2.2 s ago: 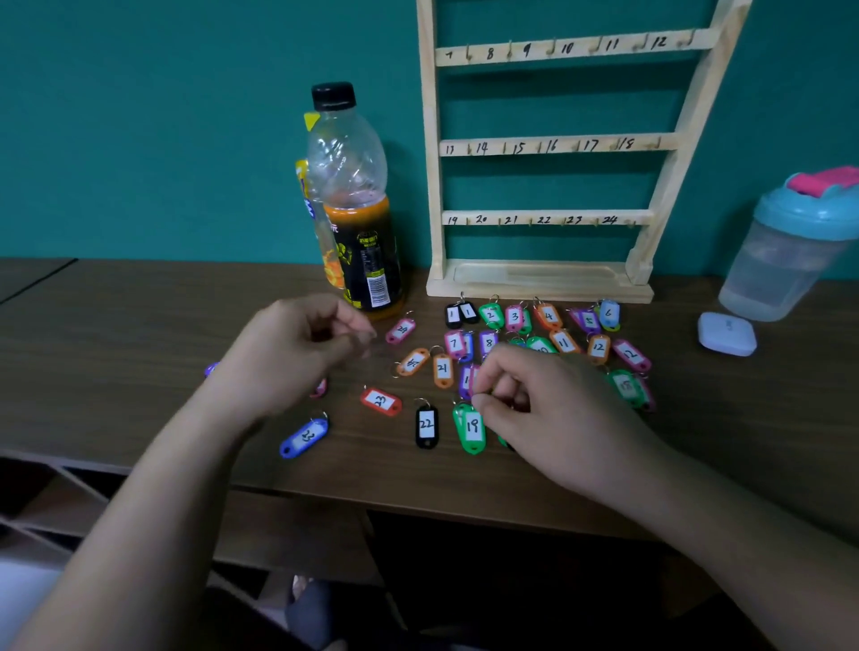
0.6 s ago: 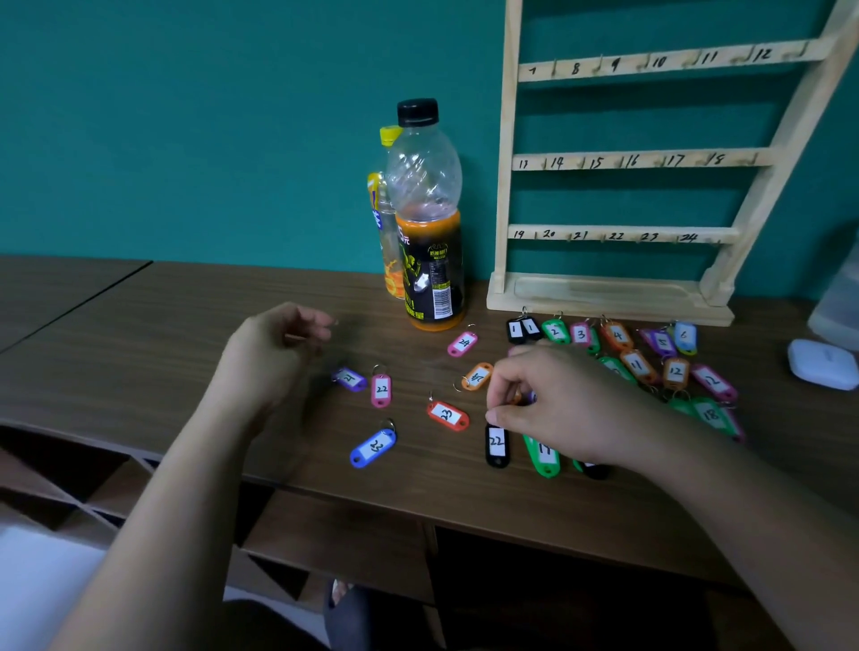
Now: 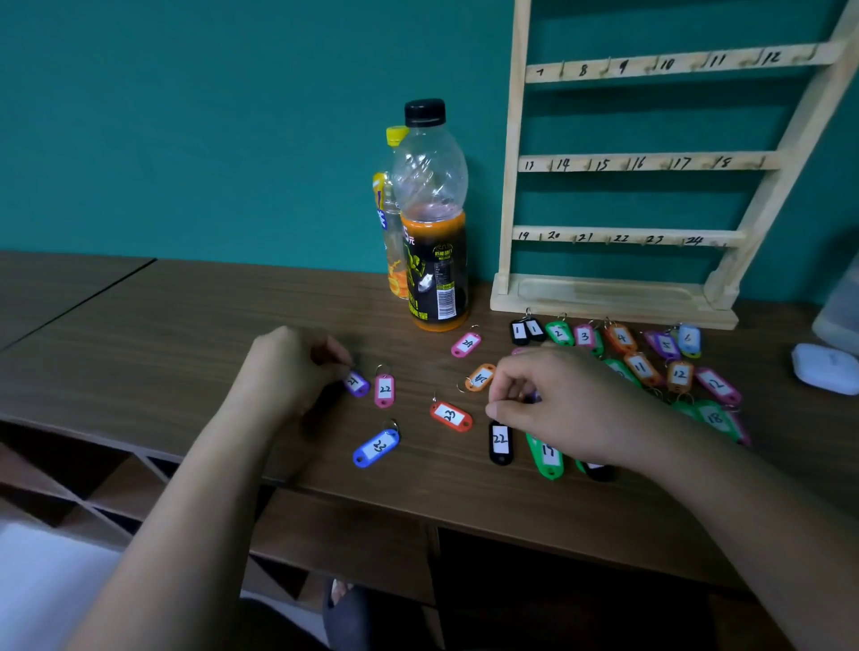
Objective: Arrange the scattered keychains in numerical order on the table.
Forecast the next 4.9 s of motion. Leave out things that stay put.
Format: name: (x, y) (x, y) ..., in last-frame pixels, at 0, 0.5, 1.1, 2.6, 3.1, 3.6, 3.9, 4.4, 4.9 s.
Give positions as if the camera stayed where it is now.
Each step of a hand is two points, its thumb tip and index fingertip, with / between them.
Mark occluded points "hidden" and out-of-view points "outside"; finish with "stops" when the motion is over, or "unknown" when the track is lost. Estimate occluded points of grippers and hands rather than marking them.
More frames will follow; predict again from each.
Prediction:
purple keychain numbered 21: (354, 384) (439, 356) (530, 374) (641, 462) stops
orange keychain numbered 21: (515, 388) (515, 388) hidden (520, 389) (598, 404) (644, 455) (636, 460) hidden hidden
left hand: (341, 373)/(347, 368) (414, 336)/(414, 320) (463, 349)/(461, 336) (508, 361)/(506, 364) (580, 379)/(571, 377) (588, 389)/(583, 390) (536, 372)/(529, 374) (432, 374)/(429, 367) (416, 353)/(417, 353)
right hand: (487, 406)/(497, 411) (513, 354)/(504, 357) (512, 361)/(507, 345) (614, 436)/(622, 434) (619, 393)/(623, 390) (630, 426)/(638, 419) (619, 426)/(633, 424) (537, 409)/(548, 414) (492, 409)/(503, 416)

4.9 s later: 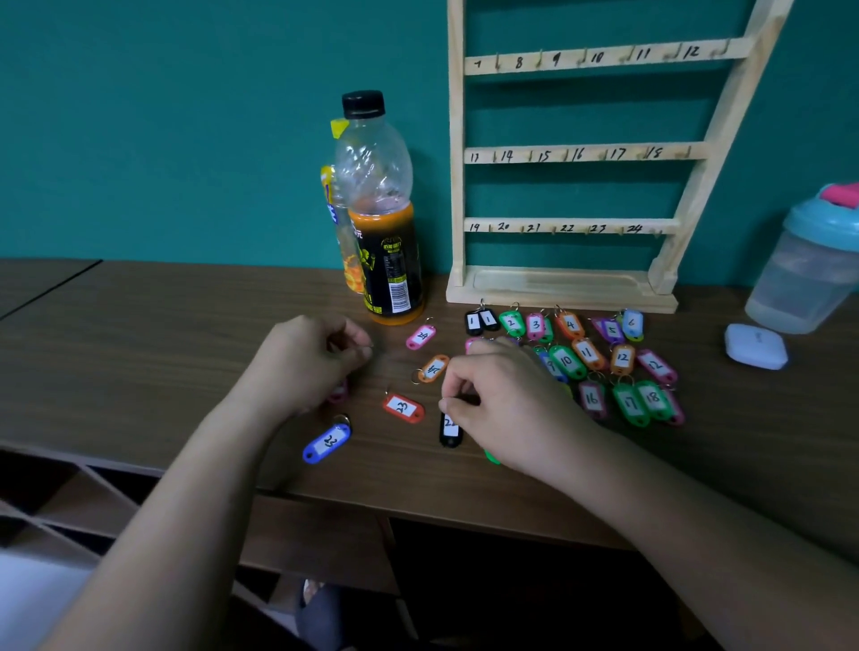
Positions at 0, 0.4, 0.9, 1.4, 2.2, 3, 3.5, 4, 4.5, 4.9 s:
black keychain numbered 22: (451, 427) (449, 410) (472, 402) (570, 400) (601, 452) stops
pink keychain numbered 22: (338, 391) (338, 391) (343, 380) (453, 369) (608, 426) (618, 457) (622, 467) stops
left hand: (367, 347)/(368, 347) (327, 359)/(325, 357) (335, 360)/(336, 364) (448, 339)/(436, 341) (611, 395)/(592, 393) (584, 386)/(575, 389) (418, 348)/(413, 352) (351, 395)/(349, 391) (349, 418)/(345, 410) (352, 419)/(333, 411)
right hand: (441, 399)/(451, 406) (443, 382)/(448, 389) (466, 370)/(471, 377) (562, 370)/(568, 372) (617, 389)/(615, 392) (610, 423)/(617, 421) (513, 377)/(511, 380) (432, 365)/(431, 359) (381, 388)/(394, 381) (389, 382)/(379, 381)

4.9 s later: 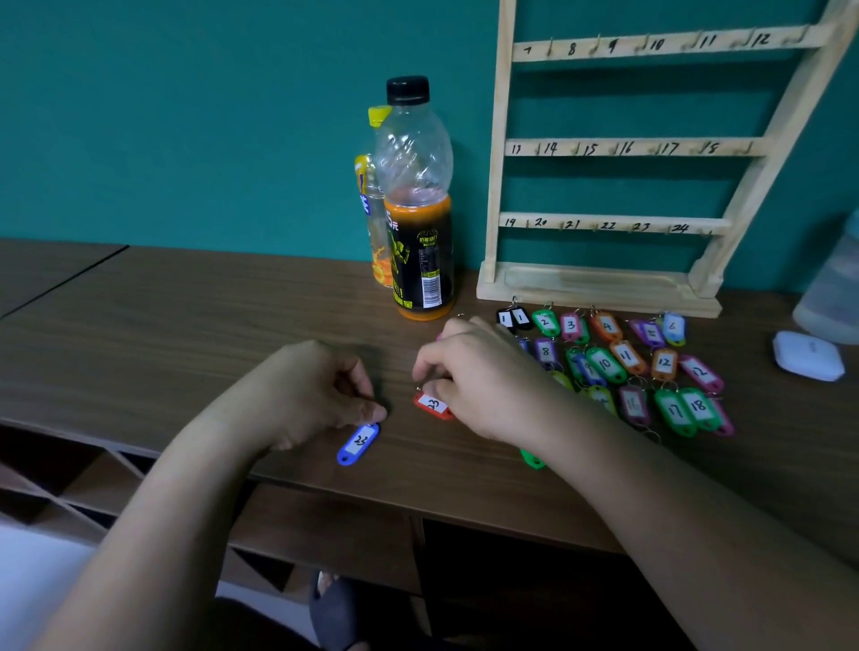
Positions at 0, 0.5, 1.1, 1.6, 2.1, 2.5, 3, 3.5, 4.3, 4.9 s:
blue keychain numbered 23: (358, 443) (391, 445) (393, 448) (459, 383) (606, 386) (704, 434) (709, 467) stops
red keychain numbered 23: (432, 404) (427, 412) (426, 408) (480, 368) hidden hidden hidden hidden hidden hidden
orange keychain numbered 24: (463, 367) (463, 367) (463, 367) (463, 367) (463, 367) (463, 367) (463, 367) (468, 369) (477, 371) (534, 367)
left hand: (384, 415)/(365, 406) (377, 401)/(371, 399) (395, 430)/(388, 418) (449, 380)/(445, 380) (594, 368)/(575, 364) (694, 403)/(686, 392) (695, 433)/(695, 426) (620, 367)/(623, 369) (481, 370)/(466, 361) (527, 366)/(523, 341)
right hand: (423, 378)/(412, 378) (415, 378)/(409, 385) (419, 410)/(427, 398) (476, 370)/(485, 358) (615, 373)/(610, 361) (695, 420)/(708, 407) (699, 453)/(717, 441) (673, 385)/(684, 390) (553, 355)/(555, 363) (528, 363)/(528, 343)

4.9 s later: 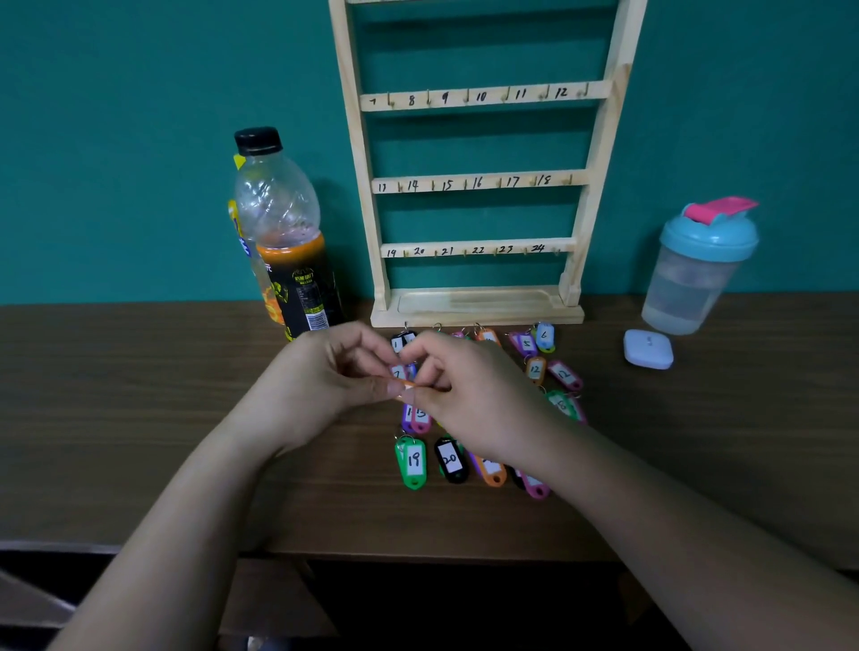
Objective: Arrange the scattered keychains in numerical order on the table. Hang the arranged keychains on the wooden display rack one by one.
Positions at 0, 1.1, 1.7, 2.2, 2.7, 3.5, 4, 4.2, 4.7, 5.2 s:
orange keychain numbered 24: (407, 391) (443, 377) (471, 360) (500, 341) (535, 372) (603, 449) (603, 449) (603, 449) hidden hidden
pink keychain numbered 24: hidden (352, 370) (448, 346) (479, 342) (543, 384) (605, 466) (605, 467) (605, 467) hidden hidden
black keychain numbered 1: (396, 344) (396, 344) (396, 344) (396, 344) (396, 344) (396, 344) (396, 344) (396, 344) (396, 344) (379, 350)
left hand: (399, 391)/(394, 367) (349, 369)/(337, 367) (453, 363)/(446, 358) (479, 348)/(485, 372) (531, 392)/(525, 428) (492, 377)/(490, 391) (384, 324)/(392, 331) (387, 319)/(385, 326) (406, 324)/(397, 321) (376, 320)/(377, 325)
right hand: (401, 387)/(401, 368) (452, 376)/(448, 370) (478, 368)/(483, 361) (502, 363)/(510, 349) (543, 385)/(541, 387) (586, 419)/(604, 434) (518, 361)/(520, 368) (475, 330)/(471, 335) (433, 311)/(411, 302) (412, 319)/(396, 308)

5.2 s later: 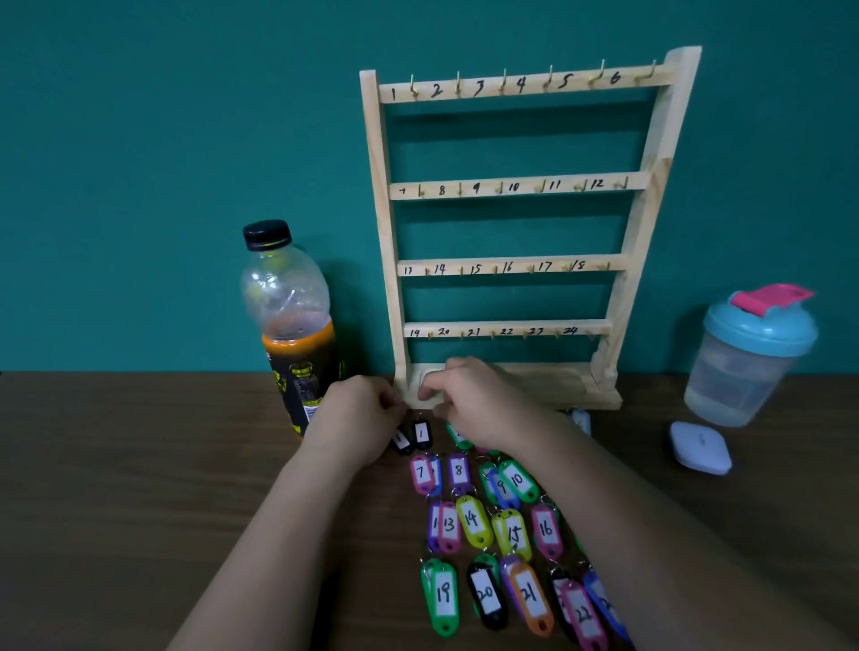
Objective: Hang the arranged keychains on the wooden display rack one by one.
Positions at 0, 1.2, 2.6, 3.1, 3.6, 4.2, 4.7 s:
black keychain numbered 1: (421, 434) (422, 388) (429, 131) (418, 142) stops
black keychain numbered 1: (400, 440) (407, 375) (392, 293) (395, 296) (411, 296) (410, 103) (409, 98)
left hand: (396, 404)/(397, 409) (397, 351)/(401, 356) (378, 267)/(385, 258) (379, 269)/(386, 265) (399, 269)/(406, 267) (398, 51)/(398, 71) (394, 51)/(401, 73)
right hand: (435, 405)/(418, 392) (416, 357)/(413, 361) (434, 64)/(422, 88) (432, 66)/(426, 95) (485, 244)/(477, 241) (526, 346)/(522, 352) (530, 344)/(526, 349)

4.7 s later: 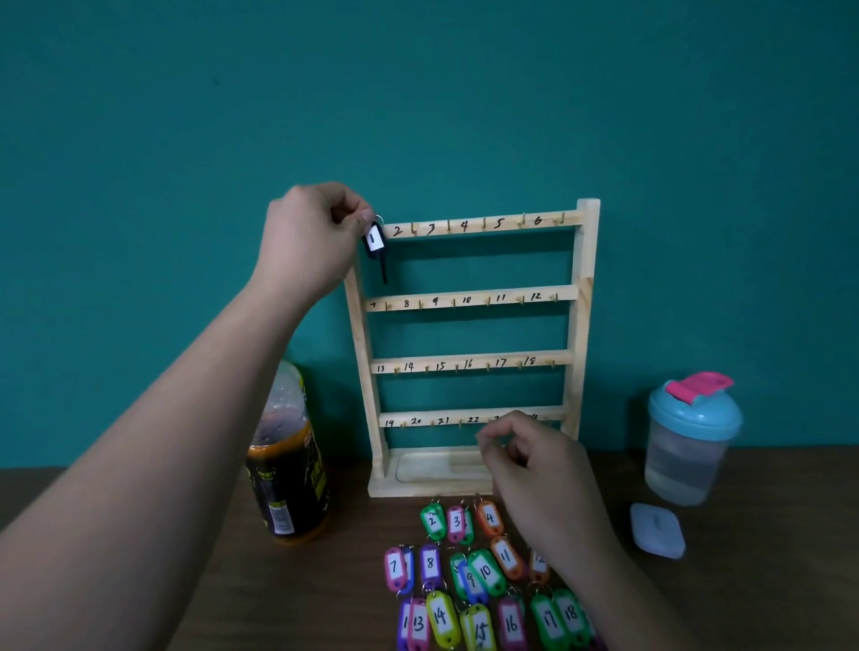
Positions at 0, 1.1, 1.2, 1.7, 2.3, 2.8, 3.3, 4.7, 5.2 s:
black keychain numbered 1: (374, 239) (382, 267) (382, 267) (382, 267) (382, 267) (382, 267) (382, 267) hidden hidden
green keychain numbered 2: (434, 521) (434, 521) (434, 521) (434, 521) (434, 521) (435, 524) (447, 465) (410, 211) (414, 233)
green keychain numbered 2: hidden hidden hidden hidden hidden (425, 531) (433, 470) (396, 432) (395, 435)
left hand: (360, 210)/(367, 223) (363, 255)/(361, 257) (370, 292)/(367, 296) (412, 464)/(416, 469) (433, 512)/(439, 497) (424, 499)/(433, 504) (429, 440)/(430, 445) (383, 402)/(387, 408) (385, 406)/(388, 412)
right hand: (484, 440)/(479, 447) (486, 443)/(478, 450) (488, 444)/(483, 453) (477, 471)/(478, 478) (464, 481)/(464, 481) (465, 483)/(462, 482) (449, 457)/(446, 452) (416, 196)/(426, 208) (424, 221)/(431, 233)

